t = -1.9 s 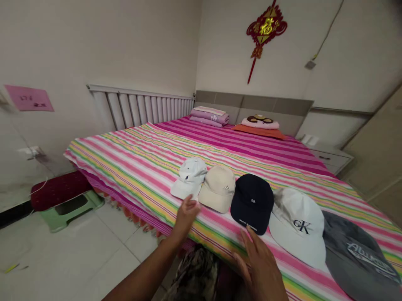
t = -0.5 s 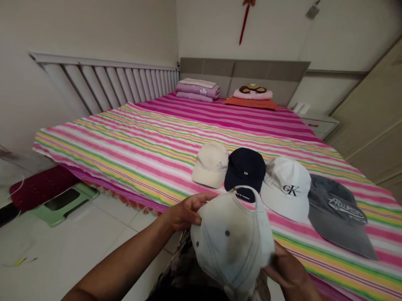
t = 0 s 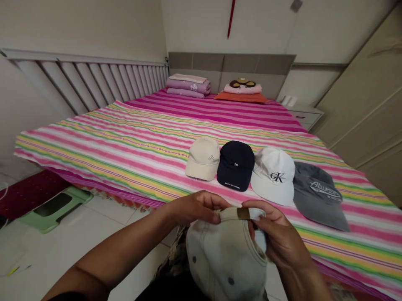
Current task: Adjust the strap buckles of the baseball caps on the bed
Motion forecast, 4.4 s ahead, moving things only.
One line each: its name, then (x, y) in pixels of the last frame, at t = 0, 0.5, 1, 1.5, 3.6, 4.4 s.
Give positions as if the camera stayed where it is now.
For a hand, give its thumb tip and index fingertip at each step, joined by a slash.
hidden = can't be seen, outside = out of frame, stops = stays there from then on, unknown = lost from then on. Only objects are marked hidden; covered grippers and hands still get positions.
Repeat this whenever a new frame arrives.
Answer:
off-white cap with small dark logo: (226, 255) (224, 264) (216, 259) (201, 234) (172, 149) (172, 149)
beige cap: (203, 158) (203, 158) (203, 158) (203, 158) (203, 197) (221, 238)
left hand: (222, 220)/(234, 211) (231, 219)/(235, 219) (223, 213)/(225, 216) (190, 184)/(194, 188) (197, 163)/(201, 164) (229, 202)/(224, 204)
right hand: (253, 218)/(244, 206) (246, 215)/(242, 227) (236, 210)/(235, 227) (244, 191)/(232, 193) unknown

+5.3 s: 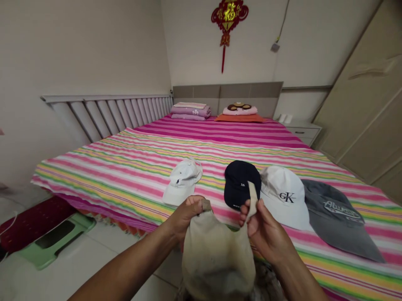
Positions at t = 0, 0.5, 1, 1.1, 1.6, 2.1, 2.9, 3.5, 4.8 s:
beige cap: (218, 255) (183, 223) (179, 180) (181, 182) (181, 179) (181, 180) (181, 180) (181, 180) hidden
navy cap: (242, 184) (242, 184) (242, 184) (242, 184) (242, 184) (226, 201) (243, 271) (242, 277) (177, 182)
left hand: (207, 205)/(203, 214) (165, 181)/(172, 174) (178, 164)/(172, 154) (184, 182)/(177, 163) (189, 180)/(189, 167) unknown
right hand: (254, 205)/(246, 209) (212, 192)/(210, 191) unknown

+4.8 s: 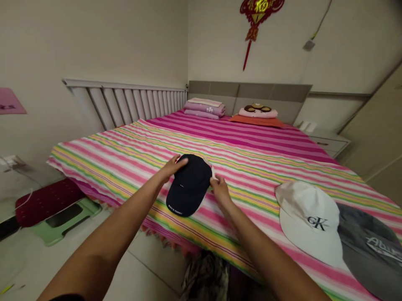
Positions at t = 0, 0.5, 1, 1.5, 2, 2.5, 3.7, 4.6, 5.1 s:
navy cap: (189, 184) (193, 184) (193, 181) (184, 213) stops
white CK cap: (311, 221) (311, 221) (311, 221) (287, 209) outside outside (220, 290) (190, 184) (192, 184)
left hand: (187, 159)/(183, 155) (192, 165)/(190, 158) (194, 194)/(190, 179) (233, 221)/(237, 221) (267, 251)/(271, 240) (272, 280)/(275, 268) (192, 231)/(199, 225) (189, 171)/(181, 155) (192, 179)/(187, 165)
right hand: (211, 174)/(212, 171) (200, 182)/(204, 174) (313, 255)/(314, 258) (296, 248)/(298, 243) (327, 283)/(299, 261) (300, 274)/(308, 295) (255, 252)/(251, 248) (208, 181)/(216, 172) (207, 195)/(209, 183)

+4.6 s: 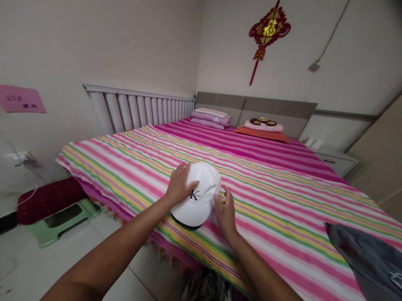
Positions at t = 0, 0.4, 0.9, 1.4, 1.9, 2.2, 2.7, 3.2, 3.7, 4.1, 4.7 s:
gray Always cap: (372, 261) (372, 261) (396, 284) (361, 265) (272, 295) outside outside outside outside outside outside
left hand: (197, 180)/(190, 164) (199, 189)/(195, 174) (188, 294)/(199, 278) (236, 284)/(236, 276) (254, 255)/(257, 229) outside outside outside outside outside outside
right hand: (217, 192)/(224, 184) (214, 207)/(216, 194) outside outside outside outside outside outside outside outside outside

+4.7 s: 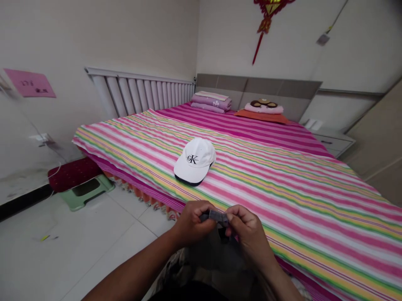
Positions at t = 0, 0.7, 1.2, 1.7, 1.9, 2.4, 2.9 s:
gray Always cap: (217, 248) (218, 257) (215, 252) (219, 251) (215, 249) (206, 225) (191, 179)
left hand: (212, 219)/(218, 221) (221, 221)/(221, 225) (217, 216)/(216, 221) (221, 223)/(219, 225) (217, 219)/(215, 220) (184, 195)/(183, 195) (180, 143)/(180, 146)
right hand: (226, 212)/(224, 218) (228, 219)/(222, 215) (226, 225)/(220, 213) (231, 213)/(226, 214) (225, 222)/(223, 200) (238, 189)/(236, 197) (219, 154)/(222, 162)

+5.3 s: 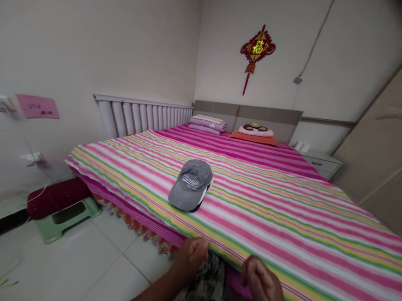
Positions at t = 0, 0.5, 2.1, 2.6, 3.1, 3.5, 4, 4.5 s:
gray Always cap: (191, 184) (191, 184) (193, 178) (213, 245) (237, 251) (243, 259) (240, 263) (239, 262)
left hand: (208, 240)/(205, 261) (229, 196)/(230, 224) (188, 202)/(185, 199) unknown
right hand: (256, 259)/(252, 274) (332, 223)/(292, 227) (220, 262)/(220, 278) (259, 264)/(228, 262) (253, 268)/(242, 237) (267, 264)/(252, 240) (267, 254)/(257, 242) (270, 264)/(260, 255)

